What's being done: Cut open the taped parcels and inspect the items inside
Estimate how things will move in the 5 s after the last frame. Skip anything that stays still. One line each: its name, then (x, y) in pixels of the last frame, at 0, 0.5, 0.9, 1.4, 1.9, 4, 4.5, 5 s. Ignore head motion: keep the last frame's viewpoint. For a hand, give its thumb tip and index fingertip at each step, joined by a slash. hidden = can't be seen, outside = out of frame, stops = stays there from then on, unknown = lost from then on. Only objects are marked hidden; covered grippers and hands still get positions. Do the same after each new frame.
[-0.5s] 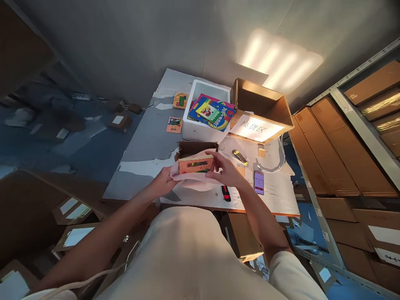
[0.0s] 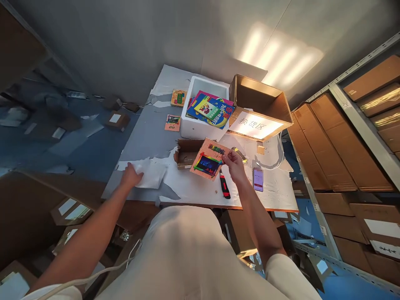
opened brown cardboard parcel: (191, 153) (191, 153) (191, 153) (191, 153) (191, 153) (198, 157) (202, 154) (200, 170)
peach booklet with colorful cover: (209, 159) (207, 162) (205, 161) (208, 165) (207, 162) (204, 106) stops
white translucent wrapping sleeve: (147, 174) (138, 180) stops
left hand: (141, 171)/(130, 163) (191, 175)/(193, 171) (187, 172)/(198, 172) (191, 177)/(193, 172) (188, 173)/(194, 175) unknown
right hand: (223, 154)/(224, 156) (228, 150)/(223, 148) (220, 152)/(217, 151) (226, 149)/(216, 147) (220, 152)/(216, 150) (208, 175)/(208, 170) (219, 174)/(224, 162) (214, 172)/(219, 169)

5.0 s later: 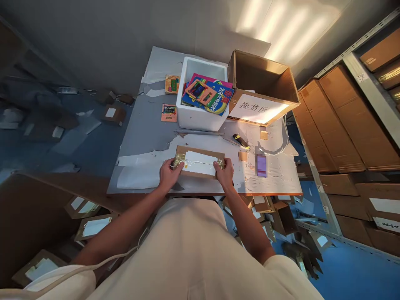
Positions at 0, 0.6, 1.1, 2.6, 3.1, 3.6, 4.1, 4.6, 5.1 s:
opened brown cardboard parcel: (199, 163) (198, 157) (198, 155) (200, 152) (200, 153) (199, 156) stops
red and black utility knife: hidden hidden (230, 153) (229, 160) (228, 161) (227, 165) (227, 171) (220, 162) (220, 152)
left hand: (182, 163)/(178, 161) (191, 158)/(185, 148) (192, 165)/(194, 160) (201, 158)/(196, 140) (201, 159)/(194, 143) (201, 163)/(193, 145) (201, 163)/(194, 145) (202, 162)/(187, 148) (193, 169)/(188, 158)
right hand: (215, 162)/(220, 159) (215, 153)/(215, 151) (227, 160)/(228, 151) (229, 164)/(230, 155) (228, 164)/(229, 155) (230, 170)/(226, 159) (228, 179)/(226, 167) (221, 162)/(221, 158) (218, 155)/(219, 153)

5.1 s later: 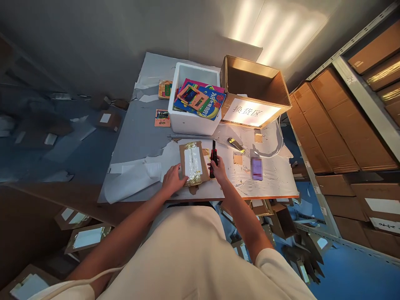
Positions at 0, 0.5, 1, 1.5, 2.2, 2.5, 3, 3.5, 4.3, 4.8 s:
opened brown cardboard parcel: (193, 163) (196, 163) (194, 163) (194, 160) (194, 161) (191, 162) (190, 161) (189, 163) (205, 164) (283, 226)
white translucent wrapping sleeve: (130, 182) (130, 182) (130, 182) (130, 182) (130, 182) (130, 182) (130, 182) (130, 182) (177, 156) (234, 201)
red and black utility knife: (213, 157) (215, 177) (220, 175) (218, 174) (233, 176) (230, 174) (232, 182) stops
left hand: (187, 175)/(181, 165) (191, 159)/(182, 145) (191, 171)/(189, 148) (192, 171)/(189, 146) (191, 168)/(186, 144) (186, 165)/(170, 149) (182, 160)/(175, 162) (177, 170)/(172, 166) (185, 169)/(193, 170) (264, 236)/(260, 230)
right hand: (212, 161)/(213, 158) (214, 177)/(214, 176) (219, 176)/(221, 167) (219, 180)/(217, 168) (231, 185)/(236, 175) (227, 180)/(232, 171) (197, 164)/(197, 150) (201, 151)/(205, 155) (225, 189)/(219, 186) (268, 250)/(270, 235)

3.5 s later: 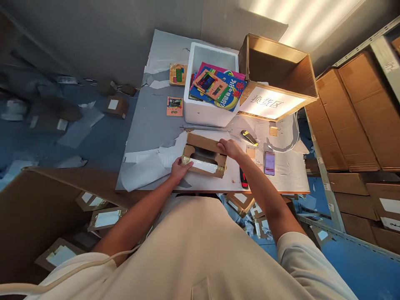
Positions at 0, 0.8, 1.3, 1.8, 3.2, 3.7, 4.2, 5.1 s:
opened brown cardboard parcel: (204, 156) (223, 158) (298, 223) (298, 264) hidden hidden hidden hidden
white translucent wrapping sleeve: (146, 169) (195, 149) (253, 199) (306, 244) hidden hidden hidden hidden
taped parcel with narrow white label: (107, 220) (107, 220) (107, 220) (107, 220) (107, 220) (79, 200) (83, 202) (52, 238)
left hand: (192, 163)/(186, 157) (203, 163)/(208, 163) (277, 231)/(273, 225) (297, 254)/(288, 247) (109, 239)/(110, 237) unknown
right hand: (218, 144)/(221, 148) (244, 185)/(237, 182) (283, 246)/(285, 231) (284, 271)/(292, 267) (112, 225)/(110, 219) (94, 192)/(100, 183) (96, 192)/(104, 180) (73, 222)/(75, 208)

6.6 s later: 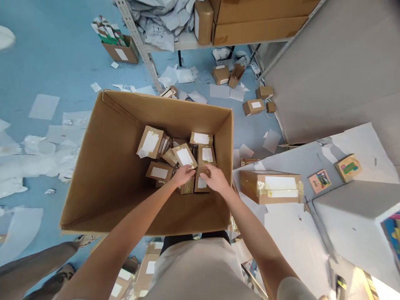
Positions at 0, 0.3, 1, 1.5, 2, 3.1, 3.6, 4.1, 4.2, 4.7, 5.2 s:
taped parcel with wide white label: (184, 156) (184, 157) (180, 161) (189, 194) (288, 241) (284, 211) (283, 214) stops
taped parcel with white label and yellow mark: (207, 156) (207, 156) (207, 156) (207, 156) (207, 156) (207, 156) (207, 156) (207, 157) (203, 159) (194, 172) (192, 200)
left hand: (195, 171)/(194, 168) (176, 153)/(173, 148) (172, 157)/(168, 153) (157, 208)/(157, 181) (273, 262)/(260, 232) (270, 223)/(259, 205) unknown

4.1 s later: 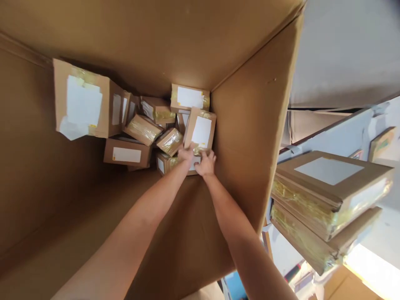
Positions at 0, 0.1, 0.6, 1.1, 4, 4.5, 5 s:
taped parcel with white label and yellow mark: (201, 132) (196, 135) (183, 159) hidden (338, 285) outside (337, 287)
left hand: (193, 144)/(189, 143) (184, 146)/(182, 143) (164, 153)/(166, 157) unknown
right hand: (195, 166)/(197, 154) (190, 171)/(189, 161) (200, 155)/(205, 143) unknown

